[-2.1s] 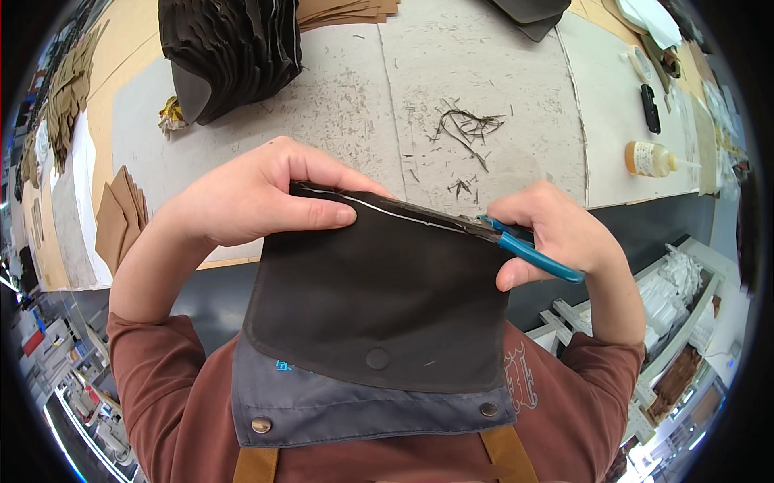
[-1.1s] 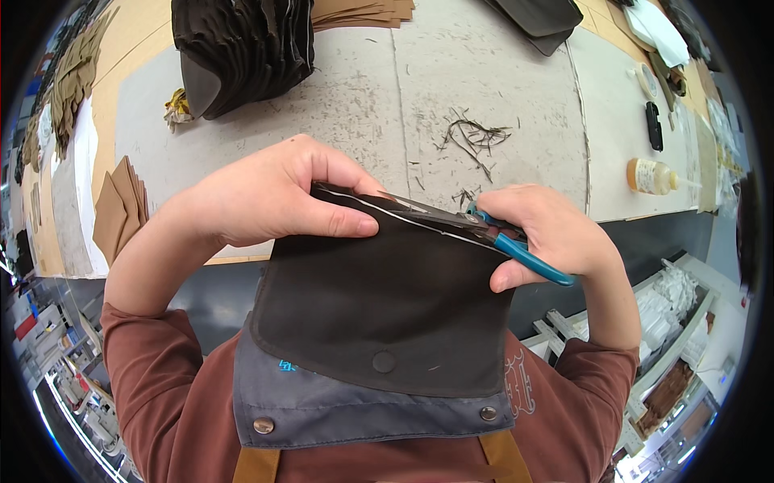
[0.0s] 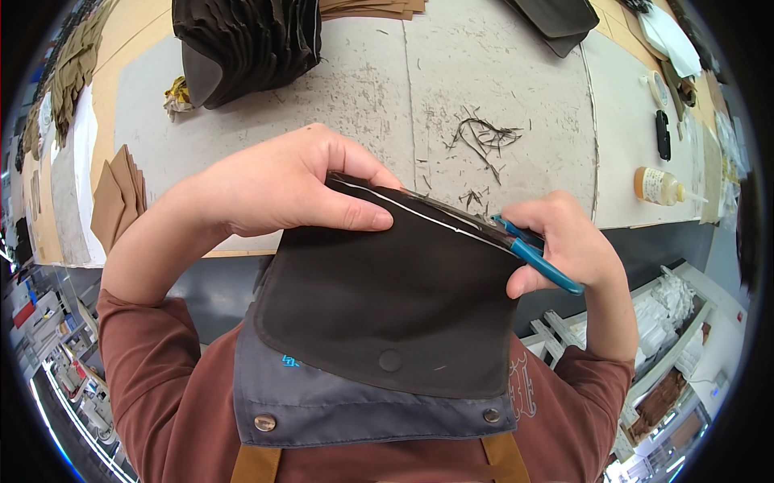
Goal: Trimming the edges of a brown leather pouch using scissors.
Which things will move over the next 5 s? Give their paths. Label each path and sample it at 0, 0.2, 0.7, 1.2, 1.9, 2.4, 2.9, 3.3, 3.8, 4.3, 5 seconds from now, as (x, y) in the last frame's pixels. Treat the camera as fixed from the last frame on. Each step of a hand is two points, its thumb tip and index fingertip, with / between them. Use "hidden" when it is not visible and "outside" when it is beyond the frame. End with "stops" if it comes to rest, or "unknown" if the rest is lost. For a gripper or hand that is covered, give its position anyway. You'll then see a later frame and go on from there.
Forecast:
teal-handled scissors: (499, 237) (496, 236) (497, 233) (496, 232) (490, 222) (491, 221) (499, 204) (496, 206) (565, 185) (555, 174) (543, 224)
left hand: (382, 228)/(395, 212) (383, 228)/(396, 214) (387, 227)/(397, 213) (390, 224)/(399, 210) (390, 224)/(402, 213) (395, 224)/(404, 214) (366, 160)/(394, 199) (319, 136)/(375, 203) (300, 151)/(336, 182) (314, 162)/(347, 165) (423, 247)/(462, 233)
right hand: (498, 300)/(537, 244) (492, 299)/(527, 239) (493, 299)/(532, 243) (493, 297)/(540, 242) (484, 292)/(541, 232) (484, 289)/(540, 234) (464, 259)/(502, 235) (459, 265)/(496, 240) (515, 243)/(540, 230) (504, 244)/(524, 225) (537, 307)/(553, 224)

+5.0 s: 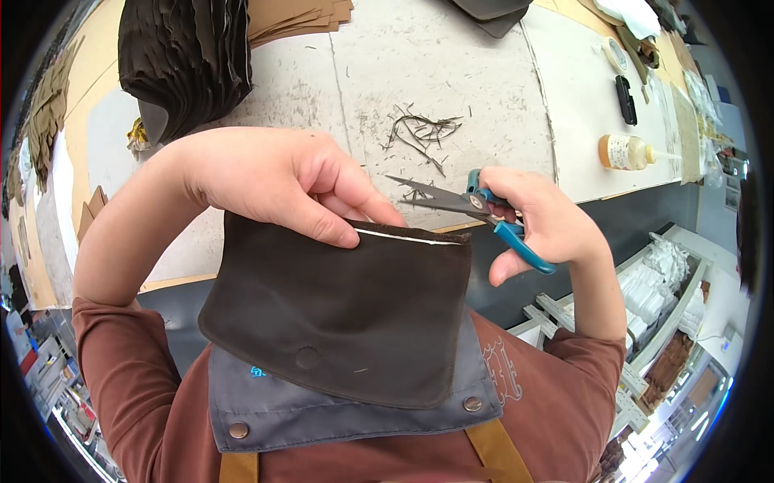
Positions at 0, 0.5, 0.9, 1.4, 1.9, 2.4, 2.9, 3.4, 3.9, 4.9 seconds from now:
teal-handled scissors: (486, 209) (495, 232) (498, 231) (486, 234) (486, 236) (486, 237) (486, 234) (486, 233) (485, 232) (493, 206)
left hand: (351, 250)/(395, 231) (357, 251)/(391, 236) (350, 251)/(385, 239) (359, 256)/(393, 236) (362, 253)/(396, 236) (361, 253)/(396, 237) (359, 251)/(393, 235) (359, 251)/(392, 233) (359, 249)/(392, 230) (367, 248)/(393, 236)
right hand: (489, 295)/(500, 208) (504, 303)/(511, 220) (504, 296)/(519, 220) (494, 298)/(512, 224) (491, 303)/(518, 234) (487, 304)/(516, 232) (487, 297)/(517, 232) (486, 296)/(522, 232) (488, 299)/(528, 235) (485, 277)/(526, 222)

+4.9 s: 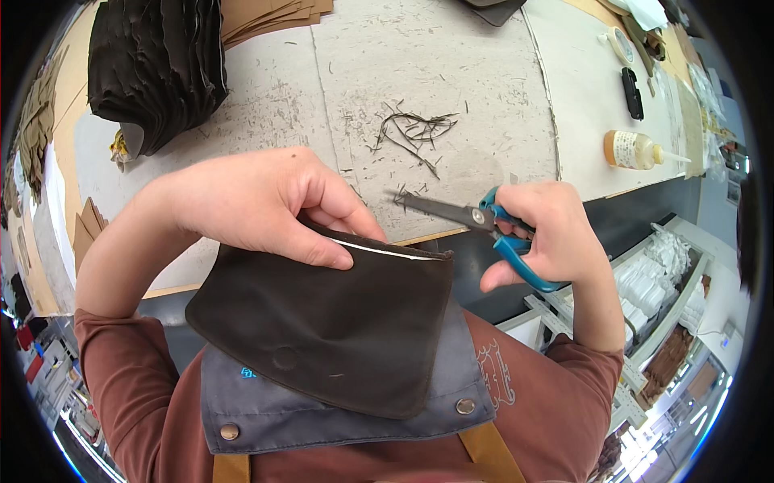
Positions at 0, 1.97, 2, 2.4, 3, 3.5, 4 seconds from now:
dark brown leather pouch: (323, 321) (314, 299) (310, 297) (311, 299) (303, 303) (314, 303) (326, 298)
teal-handled scissors: (487, 221) (518, 147) (518, 147) (518, 147) (518, 143) (523, 138) (518, 167)
left hand: (348, 270)/(378, 253) (198, 204)/(241, 212) (190, 205)/(236, 210) (213, 242)/(248, 221) (234, 221)/(288, 215) (214, 250)/(297, 225) (240, 243)/(312, 217)
right hand: (478, 291)/(525, 232) (431, 225)/(421, 225) (432, 224)/(423, 224) (425, 221)/(417, 221) (531, 149)/(545, 137) (528, 175)/(548, 163) (501, 183)/(526, 162)

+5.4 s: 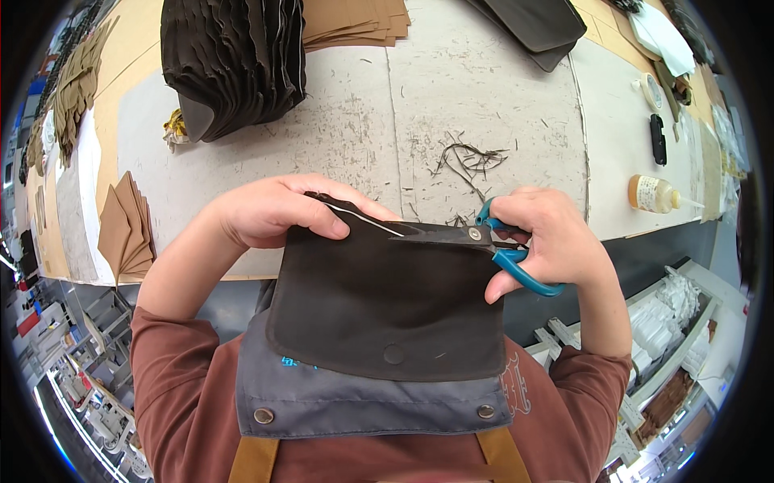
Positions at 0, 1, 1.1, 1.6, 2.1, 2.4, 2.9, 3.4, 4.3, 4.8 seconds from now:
dark brown leather pouch: (389, 297) (388, 293) (388, 292) (386, 290) (385, 287) (386, 287) (387, 287) (389, 285) (372, 253) (348, 240)
teal-handled scissors: (485, 238) (485, 234) (485, 233) (472, 222) (475, 225) (475, 222) (473, 220) (506, 195) (550, 154) (550, 154)
left hand: (338, 239)/(387, 230) (338, 236)/(389, 223) (338, 234)/(388, 221) (353, 220)/(388, 219) (357, 218)/(394, 215) (358, 216)/(394, 214) (362, 217)/(397, 216) (363, 159)/(409, 216) (294, 231)/(332, 199) (295, 191)/(307, 176)
right hand: (485, 302)/(521, 233) (487, 297)/(527, 239) (486, 296)/(527, 238) (476, 288)/(517, 223) (478, 289)/(517, 232) (477, 287)/(519, 230) (475, 285)/(518, 227) (489, 247)/(528, 216) (508, 173)/(522, 151) (339, 186)/(333, 175)

